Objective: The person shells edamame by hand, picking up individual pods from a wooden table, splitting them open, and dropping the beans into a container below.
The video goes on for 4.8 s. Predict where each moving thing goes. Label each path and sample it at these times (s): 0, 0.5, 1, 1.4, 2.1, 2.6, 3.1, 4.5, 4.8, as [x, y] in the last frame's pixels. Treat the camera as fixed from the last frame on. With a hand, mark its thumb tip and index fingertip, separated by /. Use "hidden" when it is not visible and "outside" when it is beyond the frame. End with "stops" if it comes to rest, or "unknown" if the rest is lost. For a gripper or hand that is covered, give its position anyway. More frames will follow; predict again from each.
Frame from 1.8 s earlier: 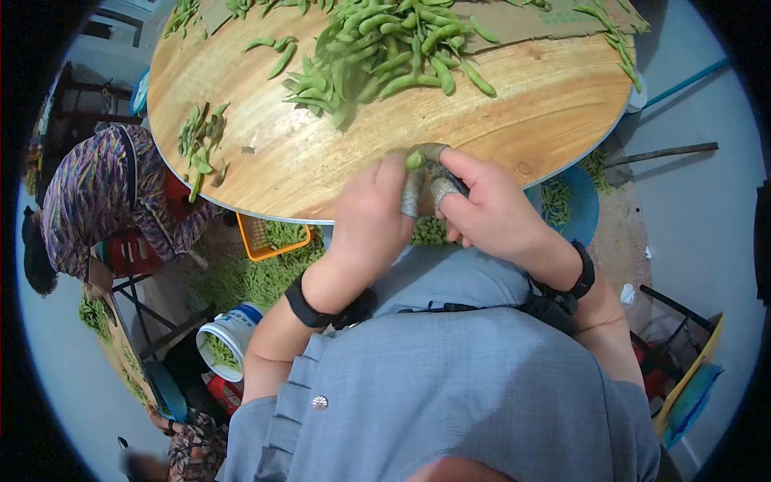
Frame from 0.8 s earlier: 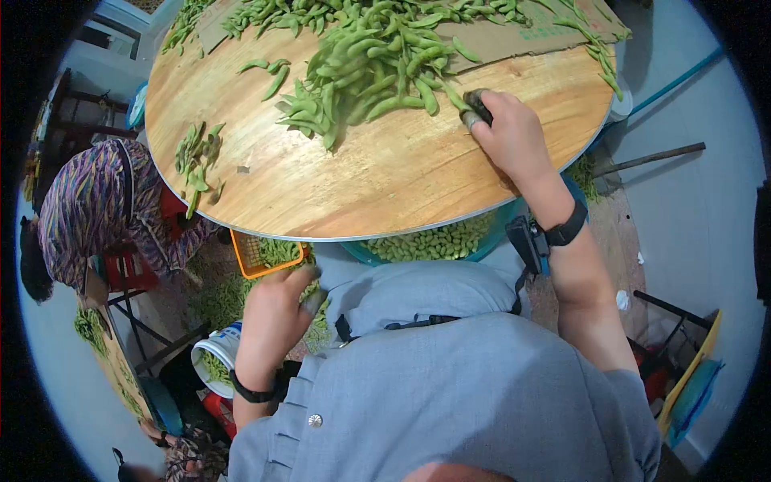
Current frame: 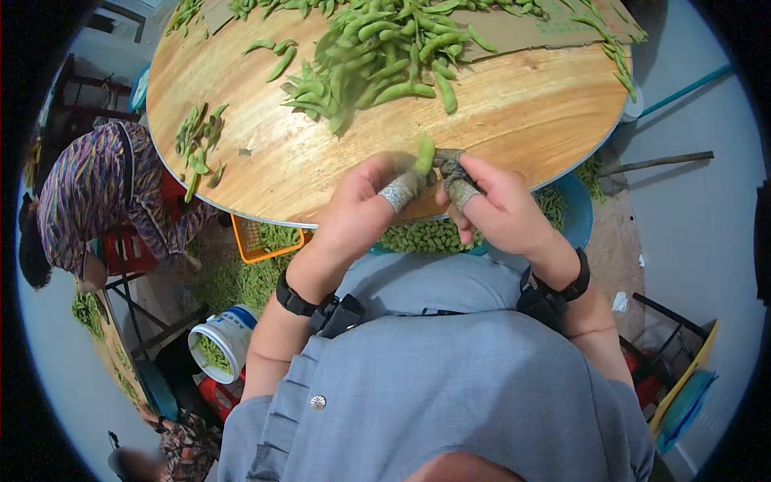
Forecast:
black tape-wrapped knife: [463, 175] [456, 185] [457, 195] [477, 185] [471, 226] [486, 114] [464, 165] [454, 187] [456, 191]
green edamame pod: [424, 157] [423, 169] [426, 173] [425, 182] [344, 265] hidden hidden hidden hidden
green edamame pod: [446, 93] [446, 93] [446, 93] [446, 93] [446, 93] [453, 111] [416, 147] [430, 158] [427, 176]
left hand: [413, 178]/[424, 166] [406, 195]/[411, 173] [412, 196]/[406, 174] [409, 200]/[423, 192] [322, 281]/[345, 257] [378, 207]/[389, 178] [402, 173]/[421, 168] [401, 190]/[408, 171] [395, 178]/[411, 170]
right hand: [462, 195]/[438, 183] [451, 199]/[418, 169] [440, 200]/[418, 188] [465, 190]/[453, 155] [462, 242]/[457, 217] [475, 130]/[487, 117] [465, 190]/[440, 160] [439, 196]/[414, 174] [448, 208]/[426, 187]

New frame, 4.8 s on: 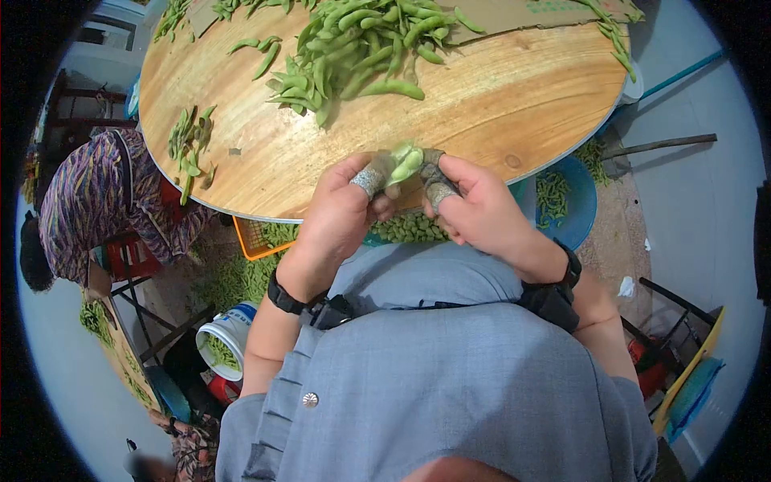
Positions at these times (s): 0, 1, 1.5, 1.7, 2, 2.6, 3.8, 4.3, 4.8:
black tape-wrapped knife: [446, 180] [446, 188] [428, 106] [418, 101] [450, 146] [441, 168] [445, 190] [438, 173] [454, 180]
green edamame pod: [406, 165] [411, 191] [305, 294] hidden hidden hidden hidden hidden hidden
long green edamame pod: [393, 88] [393, 88] [393, 88] [383, 108] [411, 152] [403, 165] [401, 185] [407, 203] [422, 230]
left hand: [382, 168]/[398, 160] [402, 210]/[403, 180] [302, 298]/[312, 283] [312, 254]/[317, 228] [394, 179]/[410, 191] [402, 206]/[407, 193] [384, 181]/[411, 182] [398, 223]/[420, 204] [387, 233]/[420, 222]
right hand: [438, 197]/[414, 176] [434, 203]/[432, 186] [418, 137]/[415, 112] [418, 114]/[416, 90] [439, 158]/[433, 126] [444, 187]/[406, 159] [451, 198]/[411, 180] [423, 198]/[436, 171] [442, 216]/[433, 207]

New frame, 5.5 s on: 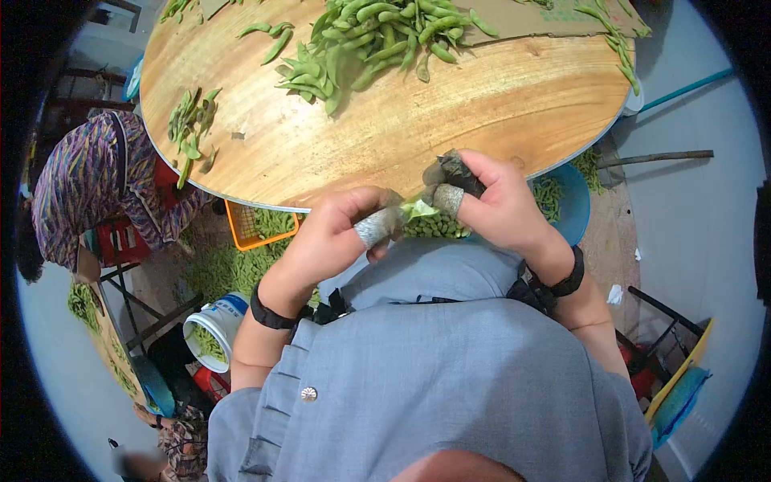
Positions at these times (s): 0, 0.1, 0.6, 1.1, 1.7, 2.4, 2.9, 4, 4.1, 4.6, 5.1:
black tape-wrapped knife: [463, 176] [464, 166] [460, 185] [451, 196] [425, 63] [471, 71] [469, 112] stops
left hand: [398, 214]/[404, 215] [393, 215]/[405, 213] [403, 232]/[414, 222] [403, 237]/[415, 229] [289, 259]/[290, 236] [371, 196]/[373, 185] [389, 217]/[401, 128] [391, 225]/[397, 154] [396, 232]/[406, 178] [402, 226]/[405, 176] [287, 110]/[326, 84]
right hand: [438, 187]/[430, 174] [443, 184]/[433, 179] [440, 213]/[439, 198] [441, 228]/[446, 198] [424, 78]/[436, 64] [464, 79]/[476, 69] [348, 101]/[300, 118] [352, 105]/[306, 152] [343, 153]/[310, 182] [348, 167]/[345, 108] [328, 147]/[327, 111]

